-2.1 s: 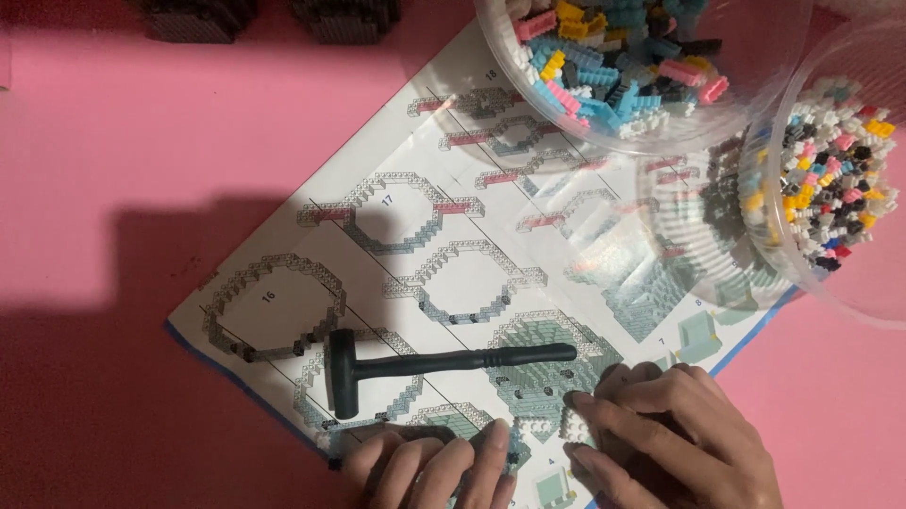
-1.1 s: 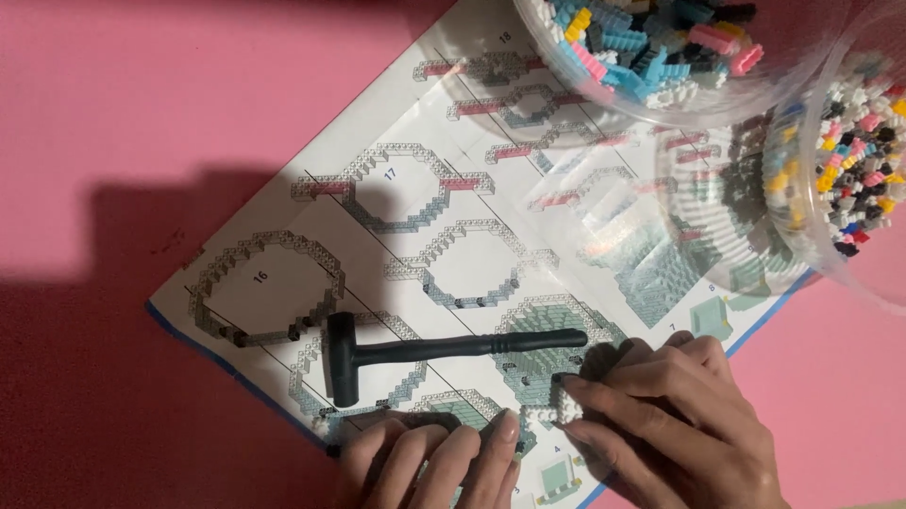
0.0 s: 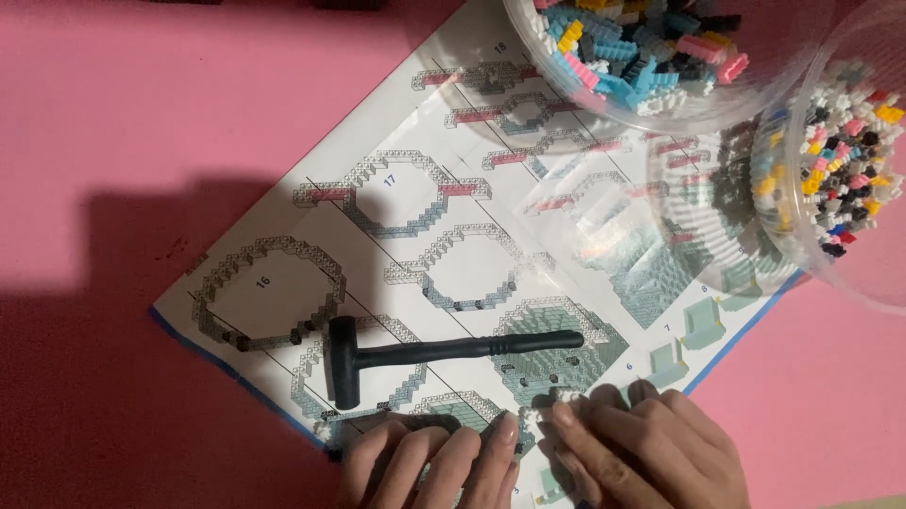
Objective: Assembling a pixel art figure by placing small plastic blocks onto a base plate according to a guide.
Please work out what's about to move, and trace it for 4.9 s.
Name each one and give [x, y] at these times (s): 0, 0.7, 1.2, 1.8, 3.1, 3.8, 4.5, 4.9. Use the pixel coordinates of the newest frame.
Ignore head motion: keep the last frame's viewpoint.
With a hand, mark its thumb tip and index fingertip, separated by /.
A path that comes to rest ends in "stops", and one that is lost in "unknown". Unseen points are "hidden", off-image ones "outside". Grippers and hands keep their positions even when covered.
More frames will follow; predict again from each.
right hand: [551, 443]/[550, 410] [561, 437]/[559, 395] [774, 231]/[776, 180] outside [595, 447]/[585, 396] [581, 434]/[576, 384] [576, 431]/[579, 390] [584, 427]/[585, 392]

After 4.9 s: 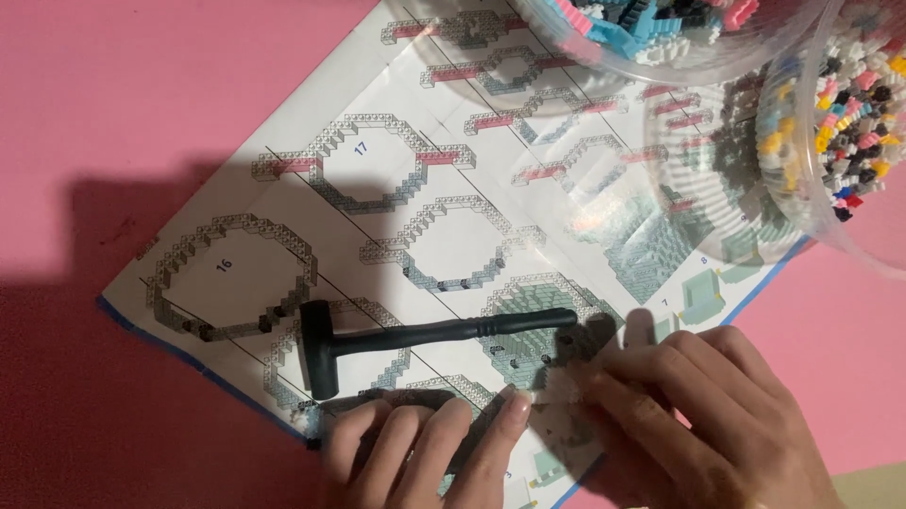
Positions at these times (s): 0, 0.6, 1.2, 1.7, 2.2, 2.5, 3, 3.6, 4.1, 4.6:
small black toy hammer: [425, 334] [425, 334] [448, 304] [690, 410] [683, 428] [708, 449] [656, 426] [690, 443] [656, 430] [716, 463]
partly built grey, blue and white block figure: [430, 399] [432, 411] [439, 444] [446, 415] [443, 409] [438, 408] [434, 417] [433, 411] stops
left hand: [504, 412]/[524, 399] [503, 426]/[525, 409] [518, 480]/[527, 445] [504, 460]/[543, 406] [496, 458]/[536, 399] [493, 466]/[537, 403] [503, 459]/[539, 401] [497, 463]/[530, 412] [500, 461]/[534, 405] [492, 466]/[531, 412]
right hand: [578, 408]/[578, 371] [591, 438]/[586, 377] [543, 314]/[552, 329] [743, 461]/[730, 432] [725, 469]/[709, 454] [735, 487]/[720, 442] [737, 493]/[718, 452] [731, 499]/[716, 451] [702, 487]/[687, 462] [733, 488]/[691, 456]

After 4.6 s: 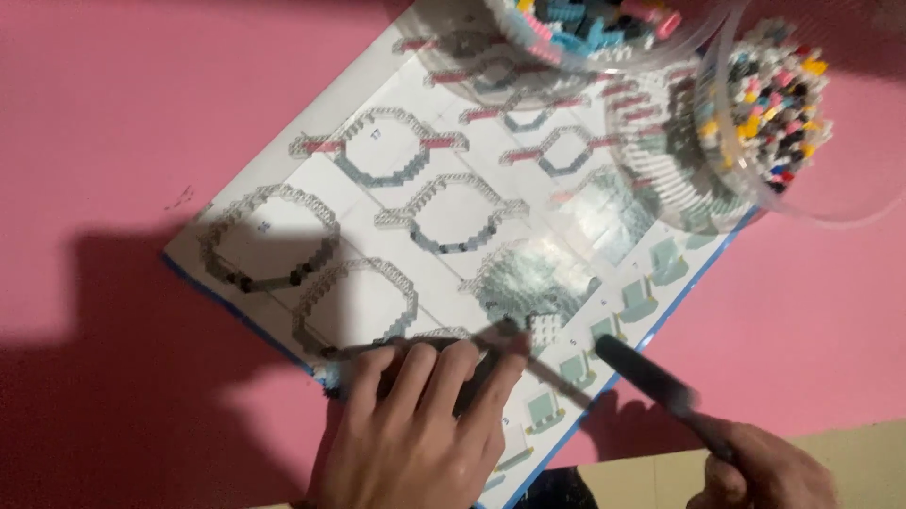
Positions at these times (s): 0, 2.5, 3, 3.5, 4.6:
small black toy hammer: [697, 424] [419, 297] stops
right hand: [705, 429]/[670, 412] [626, 37]/[657, 33] [708, 76]/[727, 72] [626, 320]/[655, 342] [598, 334]/[612, 312]

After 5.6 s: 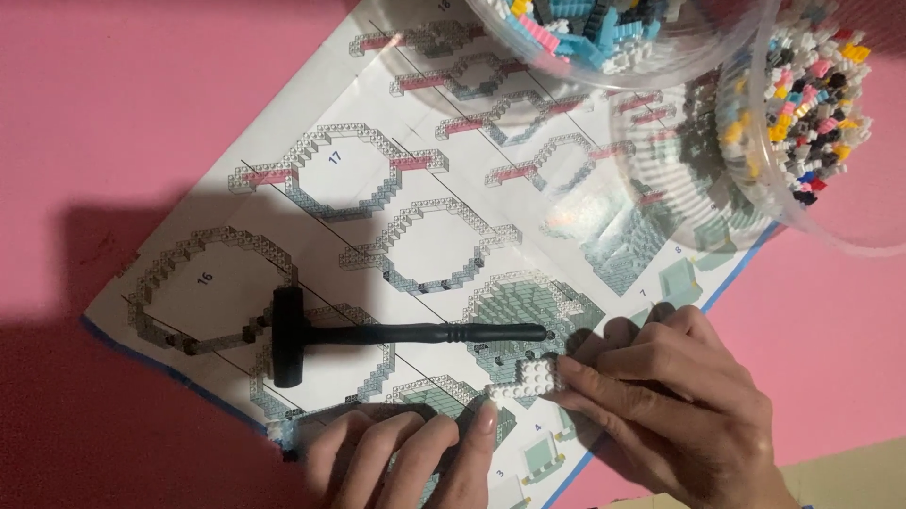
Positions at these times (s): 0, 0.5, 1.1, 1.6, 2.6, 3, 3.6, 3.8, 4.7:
right hand: [557, 396]/[560, 367] [554, 393]/[555, 368] [556, 388]/[555, 370] [560, 387]/[561, 368] [568, 404]/[575, 365] [563, 400]/[575, 369] [565, 402]/[571, 372] [562, 401]/[567, 373] [559, 369]/[570, 377]

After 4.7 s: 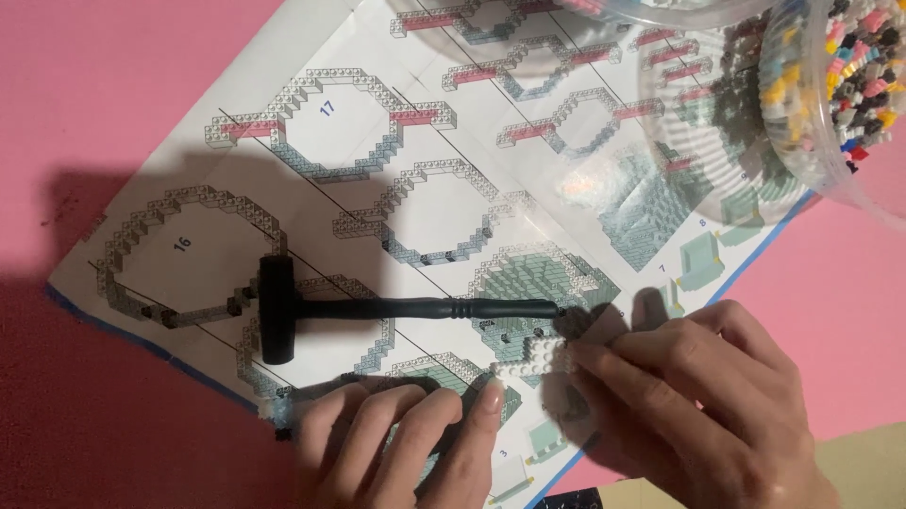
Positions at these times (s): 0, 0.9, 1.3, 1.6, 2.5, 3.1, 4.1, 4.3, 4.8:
small black toy hammer: [396, 308] [411, 277] [703, 402] [734, 427] [753, 398] [533, 331] [403, 328] stops
partly built grey, blue and white block figure: [415, 386] [413, 421] [413, 421] [424, 415] [423, 420] [422, 431] [410, 423] [415, 422] [411, 438]
left hand: [489, 387]/[495, 395] [489, 426]/[502, 422] [492, 433]/[504, 425] [498, 428]/[507, 414] [501, 435]/[508, 424] [494, 437]/[505, 433] [482, 414]/[495, 430] [490, 429]/[500, 428] [506, 473]/[475, 429]
right hand: [571, 346]/[583, 354] [496, 284]/[500, 268] [797, 399]/[774, 427] [810, 355]/[778, 420] [840, 322]/[791, 404] [629, 376]/[612, 342] [577, 426]/[570, 370] [577, 423]/[569, 377] [548, 406]/[568, 362]

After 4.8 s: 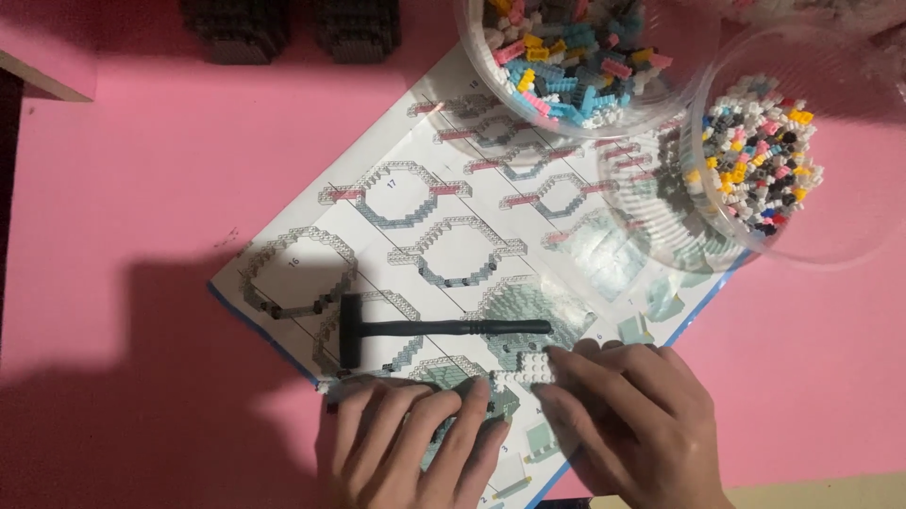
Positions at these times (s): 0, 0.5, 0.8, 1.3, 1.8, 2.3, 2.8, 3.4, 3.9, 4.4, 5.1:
partly built grey, blue and white block figure: [439, 389] [438, 387] [440, 384] [443, 387] [447, 417] [451, 455] [451, 443] [455, 432] [448, 393] [443, 396] [435, 378]
left hand: [503, 417]/[483, 388] [498, 411]/[482, 381] [492, 412]/[481, 383] [495, 407]/[480, 391] [492, 417]/[478, 417] [448, 453]/[464, 444] [464, 437]/[471, 458] [520, 441]/[484, 420] [497, 408]/[469, 397] [495, 425]/[473, 405] [534, 450]/[505, 373]
right hand: [542, 393]/[556, 357] [546, 387]/[558, 372] [544, 380]/[571, 365] [532, 419]/[536, 395] [570, 447]/[598, 389] [619, 494]/[589, 401] [632, 497]/[592, 444] [560, 427]/[572, 423] [569, 366]/[561, 359] [547, 386]/[558, 371] [538, 386]/[545, 363]

